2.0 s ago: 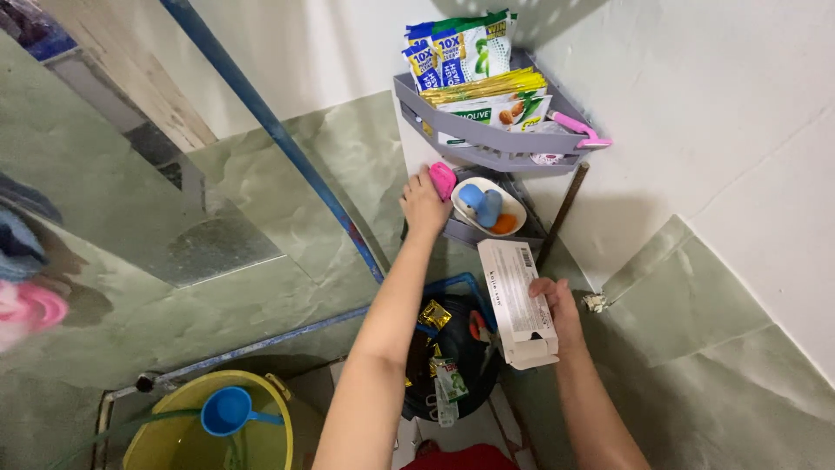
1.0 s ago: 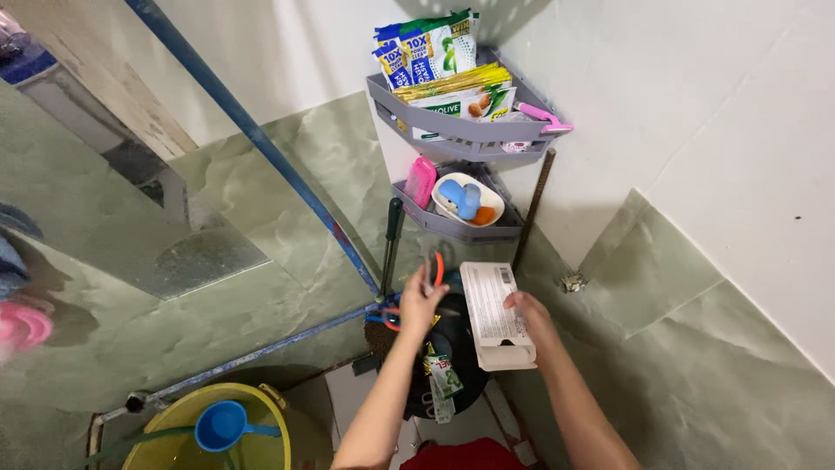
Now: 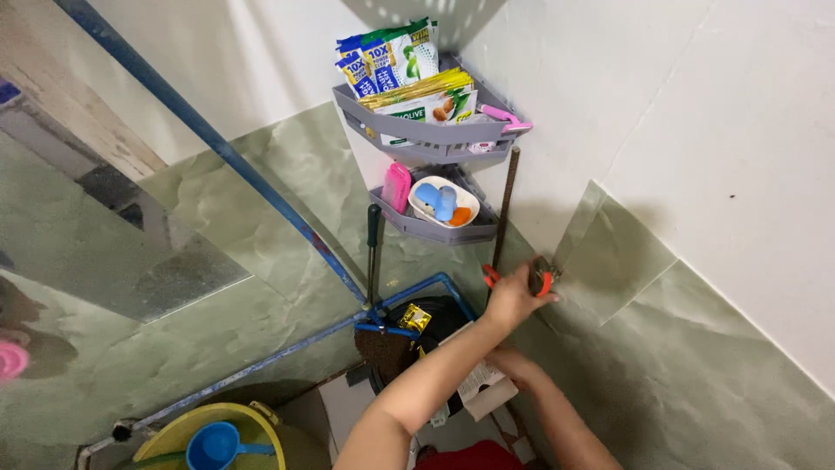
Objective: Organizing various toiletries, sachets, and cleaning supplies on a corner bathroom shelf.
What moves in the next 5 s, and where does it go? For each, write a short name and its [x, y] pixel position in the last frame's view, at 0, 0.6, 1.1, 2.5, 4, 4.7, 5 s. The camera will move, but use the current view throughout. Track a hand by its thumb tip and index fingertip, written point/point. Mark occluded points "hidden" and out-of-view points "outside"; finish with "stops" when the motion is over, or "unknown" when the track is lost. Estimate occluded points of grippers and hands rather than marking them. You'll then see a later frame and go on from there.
white Kojie San soap box: [483, 381] [477, 328] [481, 321] [469, 334] [464, 362] [472, 365] [473, 373]
orange-handled scissors: [519, 290] [538, 310] stops
pink scrub brush: [397, 187] [397, 187] [404, 191] [415, 182] stops
green and white sachet: [435, 383] [435, 383] [435, 383] [435, 383] [435, 383] [443, 378] [463, 378]
left hand: [556, 301]/[531, 263] [478, 238]/[476, 222] [402, 184]/[400, 166] [448, 344]/[446, 314] [433, 369]/[432, 368] [425, 357]/[426, 356] [426, 345]/[426, 343]
right hand: [475, 354]/[480, 342] [480, 314]/[475, 316] [484, 308]/[479, 309] [481, 319]/[472, 309] [464, 369]/[467, 362] [470, 372]/[475, 367] [471, 378]/[476, 369]

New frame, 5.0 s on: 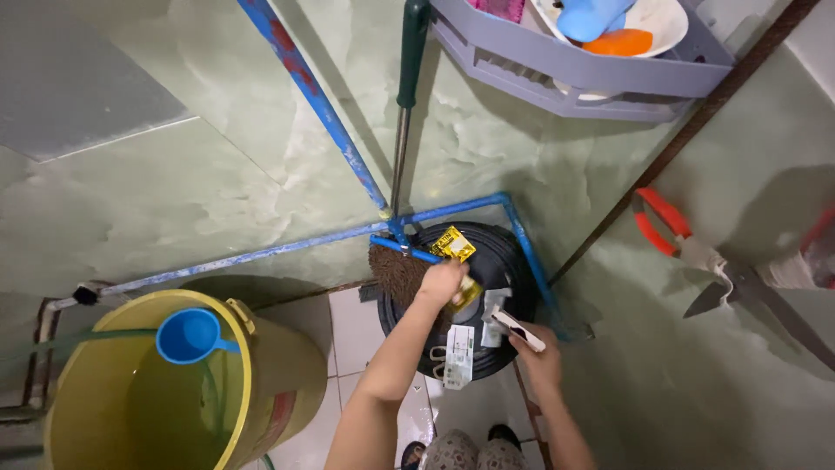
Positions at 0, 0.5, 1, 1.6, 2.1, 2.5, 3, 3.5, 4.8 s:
white Kojie San soap box: [518, 329] [502, 329] [522, 301] [524, 295] [538, 314] [560, 370] outside hidden hidden
gold keratin sachet: [463, 292] [521, 317] [540, 276] [541, 268] [563, 285] [601, 308] hidden hidden hidden
gold keratin twin sachet: [453, 244] [453, 244] [459, 249] [463, 252] [477, 226] [476, 264] [457, 278] [443, 270] [313, 219]
left hand: [459, 277]/[459, 274] [512, 302]/[514, 296] [452, 242]/[444, 224] [449, 238]/[446, 228] [466, 222]/[468, 217] [460, 258]/[467, 258] [474, 305]/[472, 289] [475, 305]/[474, 277] [352, 242]/[342, 221]
right hand: [514, 335]/[522, 325] [502, 339]/[509, 322] [519, 318]/[528, 305] [522, 315]/[533, 303] [531, 329]/[542, 318] [547, 348]/[552, 324] [561, 344]/[558, 305] [579, 321]/[571, 252] outside

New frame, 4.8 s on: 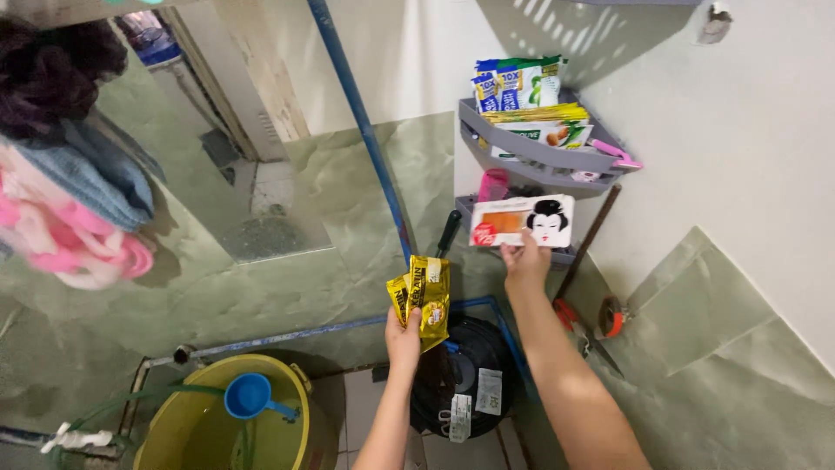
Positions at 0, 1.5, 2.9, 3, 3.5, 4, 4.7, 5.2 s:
white Kojie San soap box: [522, 222] [532, 208] stops
gold keratin sachet: [429, 298] [497, 291] [541, 100] [552, 95] [565, 116] [550, 120] stops
gold keratin twin sachet: [401, 299] [447, 320] [523, 264] [526, 261] [547, 237] [548, 242] [536, 272] [525, 300]
left hand: [417, 309]/[411, 301] [438, 312]/[413, 285] [517, 100]/[508, 89] [529, 94]/[518, 82] [542, 113]/[543, 83] [527, 120]/[530, 83] [497, 261]/[498, 250] [501, 301]/[499, 287]
right hand: [527, 231]/[527, 229] [519, 291]/[519, 284] [548, 260]/[548, 248] [552, 255]/[551, 243] [572, 243]/[580, 231] [576, 247]/[585, 236] [562, 273]/[585, 254] [546, 294]/[554, 286]

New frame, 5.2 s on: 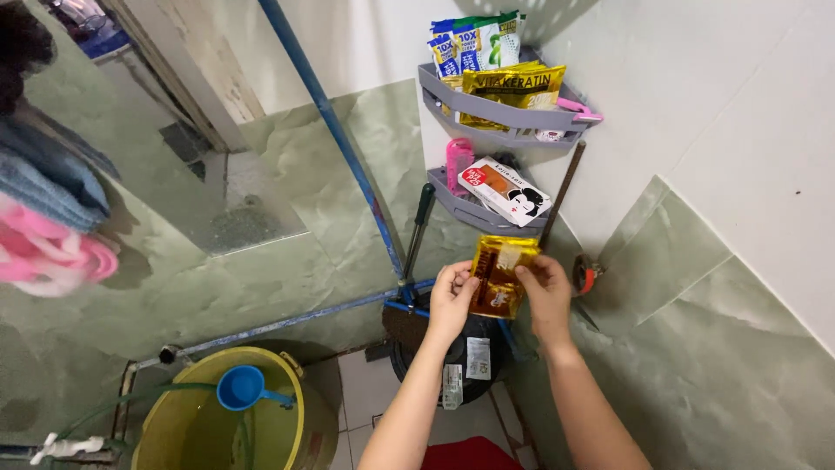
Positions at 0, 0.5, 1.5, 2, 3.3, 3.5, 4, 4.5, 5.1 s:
orange-handled scissors: [578, 290] [578, 290] [555, 287] [561, 289] [463, 293] [453, 294] [447, 289] [418, 286] [428, 307]
gold keratin twin sachet: [501, 277] [502, 279] [464, 287] [459, 311] [454, 325] [456, 326] [452, 314] [399, 283] [386, 264]
left hand: [476, 280]/[474, 265] [441, 295]/[457, 305] [455, 287]/[456, 274] [458, 301]/[438, 268] [452, 312]/[450, 296] [464, 316]/[455, 300] [468, 308]/[447, 288] [427, 291]/[411, 280] [422, 291]/[416, 277]
right hand: [521, 269]/[529, 260] [523, 267]/[522, 256] [566, 277]/[580, 278] [576, 281]/[588, 276] [498, 273]/[497, 266] [479, 278]/[476, 269] [473, 282]/[473, 258] [457, 309]/[453, 295] [451, 300]/[442, 325]

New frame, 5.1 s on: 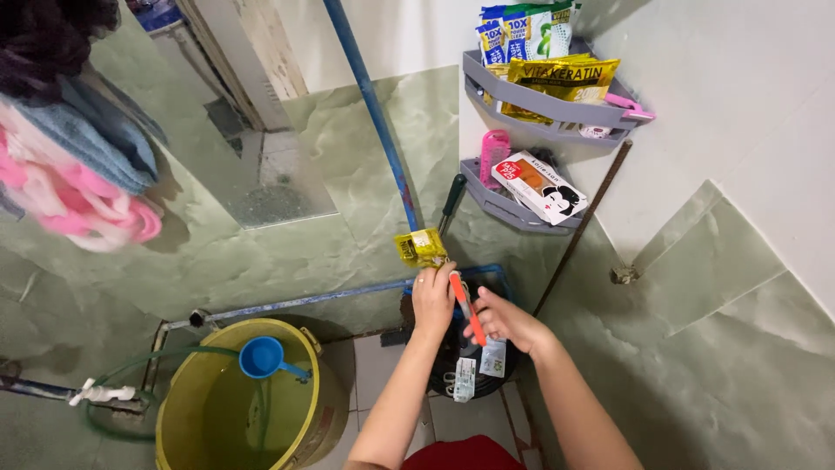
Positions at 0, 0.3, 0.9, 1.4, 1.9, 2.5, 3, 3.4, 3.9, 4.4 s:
orange-handled scissors: [461, 295] [469, 292] [500, 315] [506, 335] [508, 334] [509, 333] [502, 332] stops
gold keratin twin sachet: [421, 248] [415, 240] [396, 272] [408, 285] [411, 285] [407, 286] [416, 292] [428, 297] [435, 297] [441, 297]
left hand: [455, 278]/[451, 264] [439, 266]/[433, 252] [380, 278]/[380, 235] [388, 290]/[399, 245] [392, 288]/[404, 245] [392, 289]/[404, 245] [401, 296]/[416, 254] [413, 301]/[429, 259] [423, 306]/[441, 265] [426, 296]/[442, 264]
right hand: [483, 291]/[470, 314] [473, 302]/[458, 303] [533, 337]/[513, 342] [534, 369]/[519, 359] [529, 367]/[527, 358] [526, 357]/[536, 357] [520, 356]/[526, 356] [511, 353]/[518, 357] [507, 348]/[504, 350] [512, 349]/[503, 348]

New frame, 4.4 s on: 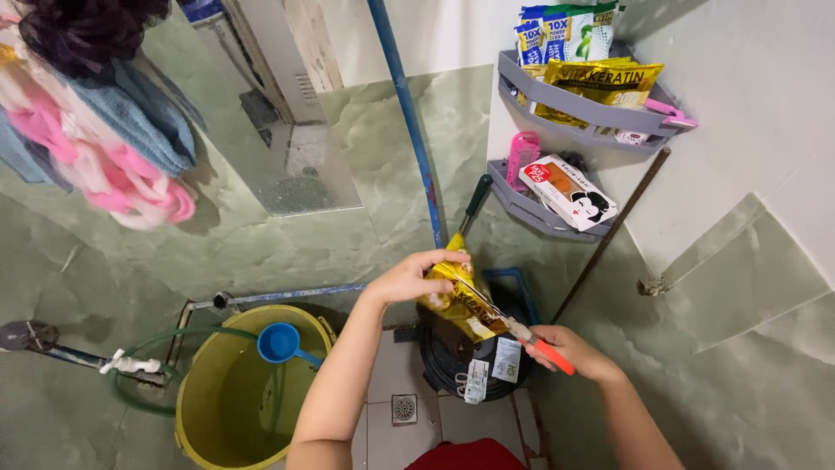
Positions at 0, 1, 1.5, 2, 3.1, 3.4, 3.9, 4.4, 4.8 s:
orange-handled scissors: [517, 329] [515, 333] [536, 286] [515, 279] [529, 266] [540, 258] [529, 266] [580, 205] [580, 111]
gold keratin twin sachet: [463, 291] [474, 299] [468, 307] [479, 323] [496, 316] [500, 310] [508, 302] [502, 149] [529, 47]
left hand: [448, 288]/[467, 258] [456, 305]/[483, 278] [450, 308]/[472, 291] [454, 314]/[482, 303] [498, 285]/[501, 281] [504, 275]/[504, 267] [485, 302]/[498, 286] [467, 148]/[468, 131] [488, 75]/[496, 39]
right hand: [530, 349]/[521, 348] [523, 348]/[522, 353] [527, 309]/[526, 310] [497, 301]/[500, 286] [509, 293]/[507, 276] [510, 290]/[517, 276] [511, 284]/[514, 272] [568, 223]/[584, 204] [584, 151]/[608, 136]

